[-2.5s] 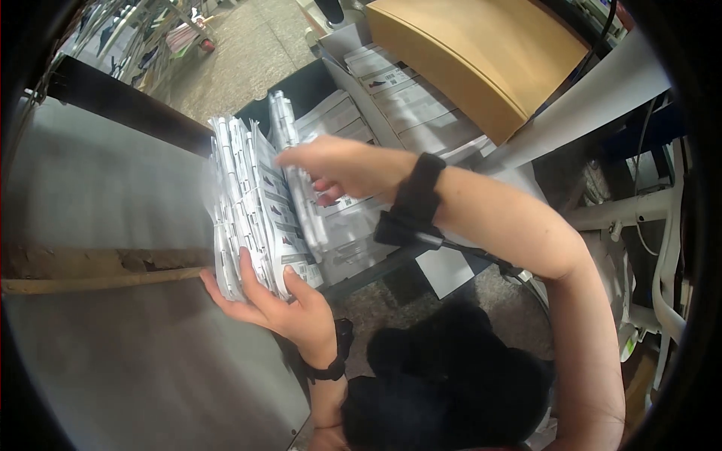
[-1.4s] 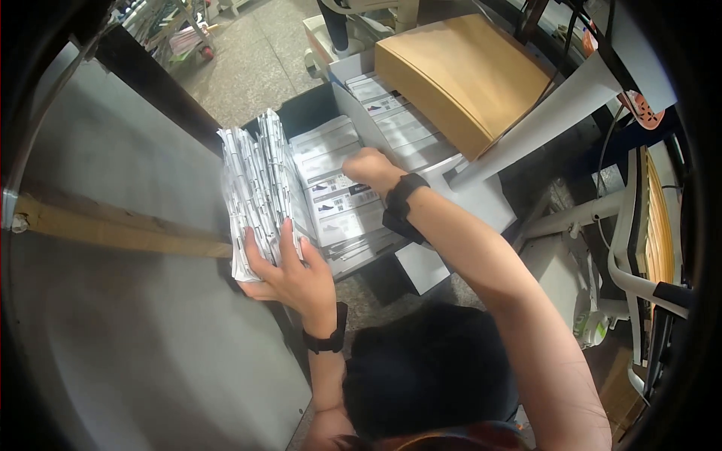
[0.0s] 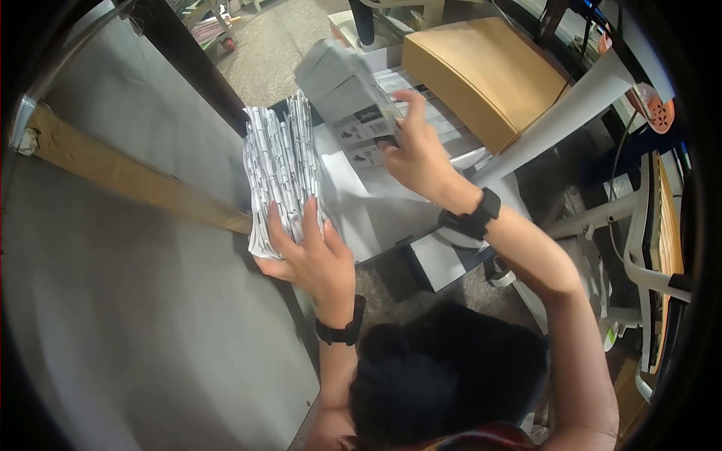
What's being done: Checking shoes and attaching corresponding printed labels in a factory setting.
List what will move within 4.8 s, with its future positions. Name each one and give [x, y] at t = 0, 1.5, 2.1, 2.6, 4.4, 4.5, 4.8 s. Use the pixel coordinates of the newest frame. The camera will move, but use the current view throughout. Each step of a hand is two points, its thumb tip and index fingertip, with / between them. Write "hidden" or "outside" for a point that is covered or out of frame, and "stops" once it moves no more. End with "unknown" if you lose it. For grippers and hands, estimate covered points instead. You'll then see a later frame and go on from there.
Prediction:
thick stack of label sheets: [282, 175] [282, 166] [288, 168] [290, 180] [300, 162] stops
folded bundle of label sheets: [352, 104] [331, 193] [325, 169] [321, 166] hidden hidden hidden
left hand: [325, 228]/[313, 204] [297, 235]/[254, 226] [295, 241]/[264, 229] [298, 251]/[298, 248] [449, 384]/[440, 344] [474, 408]/[468, 362] unknown
right hand: [389, 150]/[393, 114] [293, 191]/[322, 167] [297, 198]/[328, 158] [308, 190]/[329, 153] [421, 296]/[428, 268] [429, 322]/[439, 294] unknown

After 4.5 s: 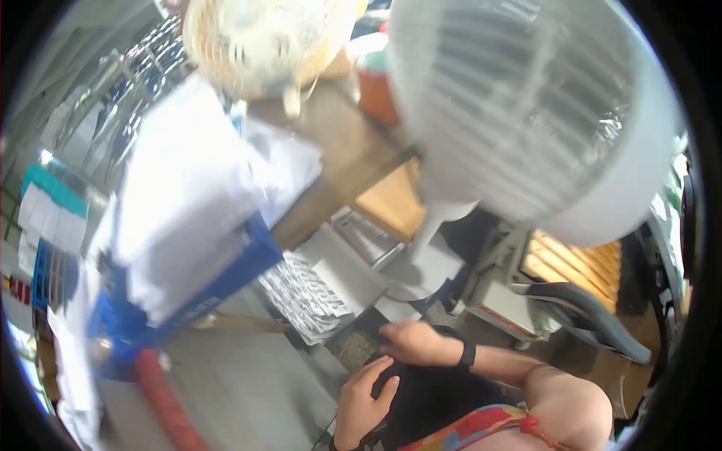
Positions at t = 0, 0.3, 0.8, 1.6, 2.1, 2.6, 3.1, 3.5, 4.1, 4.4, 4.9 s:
left hand: [397, 376]/[389, 359] [461, 433]/[471, 406] unknown
right hand: [385, 349]/[387, 335] outside/[477, 431] unknown

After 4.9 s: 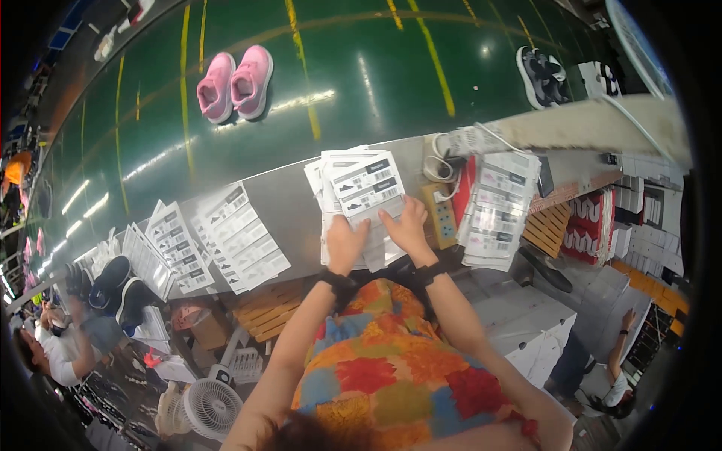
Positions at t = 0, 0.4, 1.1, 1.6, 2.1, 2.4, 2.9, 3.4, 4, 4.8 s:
few dark-shoe label sheets: [369, 203] [290, 265] [343, 271] [344, 263] [348, 240] [347, 234] [372, 210] [350, 204] [334, 171] [334, 171]
pink sneaker (left): [217, 87] [217, 87] [217, 87] [217, 87] [217, 87] [217, 87] [217, 87] [217, 87] [217, 87] [265, 187]
pink sneaker (right): [252, 82] [252, 82] [252, 82] [252, 82] [252, 82] [252, 82] [252, 82] [252, 82] [252, 82] [283, 163]
left hand: [359, 223]/[343, 219] [274, 274]/[275, 255] [334, 256]/[336, 259] [339, 252]/[341, 252] [333, 233]/[336, 232] [328, 231]/[332, 229] [358, 220]/[356, 204] [268, 233]/[249, 222] [224, 187]/[201, 174] [273, 219]/[267, 198]
right hand: [385, 216]/[401, 200] [373, 220]/[371, 208] [371, 209]/[369, 201] [376, 219]/[376, 215] [392, 234]/[393, 232] [396, 229]/[399, 227] [371, 243]/[368, 236] [363, 230]/[360, 222] [277, 127]/[271, 96] [312, 208]/[308, 189]

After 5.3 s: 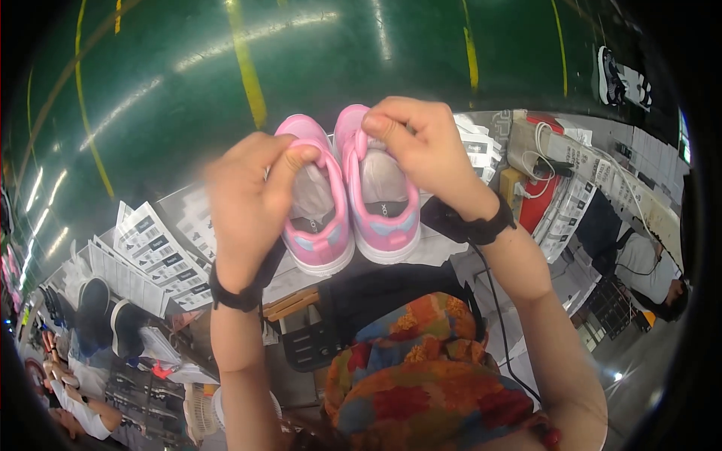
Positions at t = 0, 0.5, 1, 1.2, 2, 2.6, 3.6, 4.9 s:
pink sneaker (left): [311, 197] [306, 199] [318, 192] [316, 197] [236, 252] [246, 245] [394, 62] [394, 62]
pink sneaker (right): [378, 186] [379, 186] [375, 179] [373, 182] [421, 234] [419, 219] [519, 113] [519, 113]
single barcode label: hidden hidden hidden hidden hidden hidden [553, 242] [568, 264]
left hand: [308, 152]/[300, 149] [298, 124]/[296, 136] [332, 235]/[331, 218] [323, 234]/[324, 186] [313, 127]/[270, 32] [236, 196]/[239, 140] [511, 251]/[507, 241] [543, 280]/[549, 279]
right hand: [365, 123]/[362, 130] [352, 108]/[361, 129] [392, 210]/[380, 198] [398, 208]/[377, 177] [399, 274]/[350, 166] [440, 163]/[327, 180] [538, 269]/[543, 264] [583, 208]/[570, 204]

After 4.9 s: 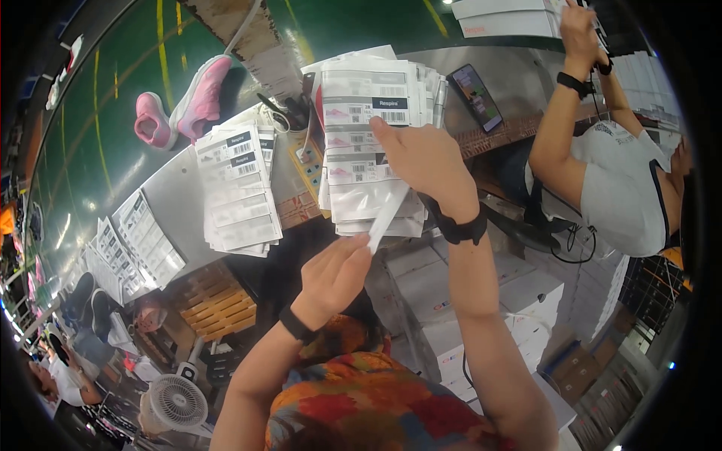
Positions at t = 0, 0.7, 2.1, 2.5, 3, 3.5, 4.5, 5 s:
stack of pink-shoe label sheets: [372, 147] [372, 147] [372, 147] [372, 147] [372, 147] [372, 147] [389, 186] [167, 229]
few dark-shoe label sheets: [237, 189] [237, 189] [237, 189] [237, 189] [237, 189] [251, 180] [247, 161] [247, 161]
stack of dark-shoe label sheets: [244, 189] [244, 189] [244, 189] [244, 189] [244, 189] [243, 192] [246, 167] [246, 167]
single barcode label: [387, 216] [293, 315] [206, 49] stops
left hand: [363, 252]/[365, 248] [255, 318]/[251, 303] [153, 270]/[153, 263] [156, 229]/[160, 223] [223, 210]/[207, 177] [230, 187]/[220, 171] [337, 203]/[331, 177] [162, 253]/[132, 208]
right hand: [377, 129]/[387, 141] [341, 275]/[341, 258] [214, 278]/[220, 280] [265, 287]/[271, 288] [295, 295]/[301, 293] [298, 244]/[311, 247] [407, 207]/[438, 185] [199, 250]/[204, 204]

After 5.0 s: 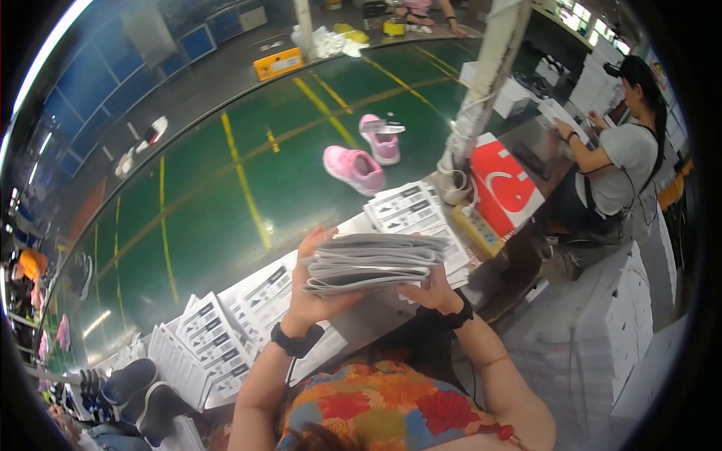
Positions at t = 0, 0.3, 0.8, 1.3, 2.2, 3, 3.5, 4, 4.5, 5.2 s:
stack of pink-shoe label sheets: [372, 264] [357, 274] [352, 275] [361, 270] [361, 270] [361, 270] [361, 270] [361, 270] [361, 270] hidden
black sneaker with blue lining (left): hidden hidden hidden [152, 415] [153, 404] [266, 318] [266, 320] [249, 318] [252, 327] [184, 254]
black sneaker with blue lining (right): hidden hidden hidden [130, 386] [133, 385] [304, 305] [311, 308] [292, 303] [291, 311] [322, 228]
left hand: [357, 297]/[326, 238] [346, 298]/[316, 247] [331, 266]/[329, 264] [112, 361]/[102, 360] [136, 425]/[122, 396] [296, 346]/[280, 345] [274, 339]/[257, 325] [233, 283]/[229, 284] [241, 300]/[234, 299] [189, 298]/[180, 278]
right hand: [400, 293]/[411, 238] [365, 295]/[372, 251] [385, 254]/[400, 213] [369, 283]/[355, 251] [338, 307]/[329, 284] [306, 365]/[301, 296] [307, 327]/[299, 317] [249, 266]/[256, 265] [260, 289]/[264, 284] [338, 241]/[311, 216]

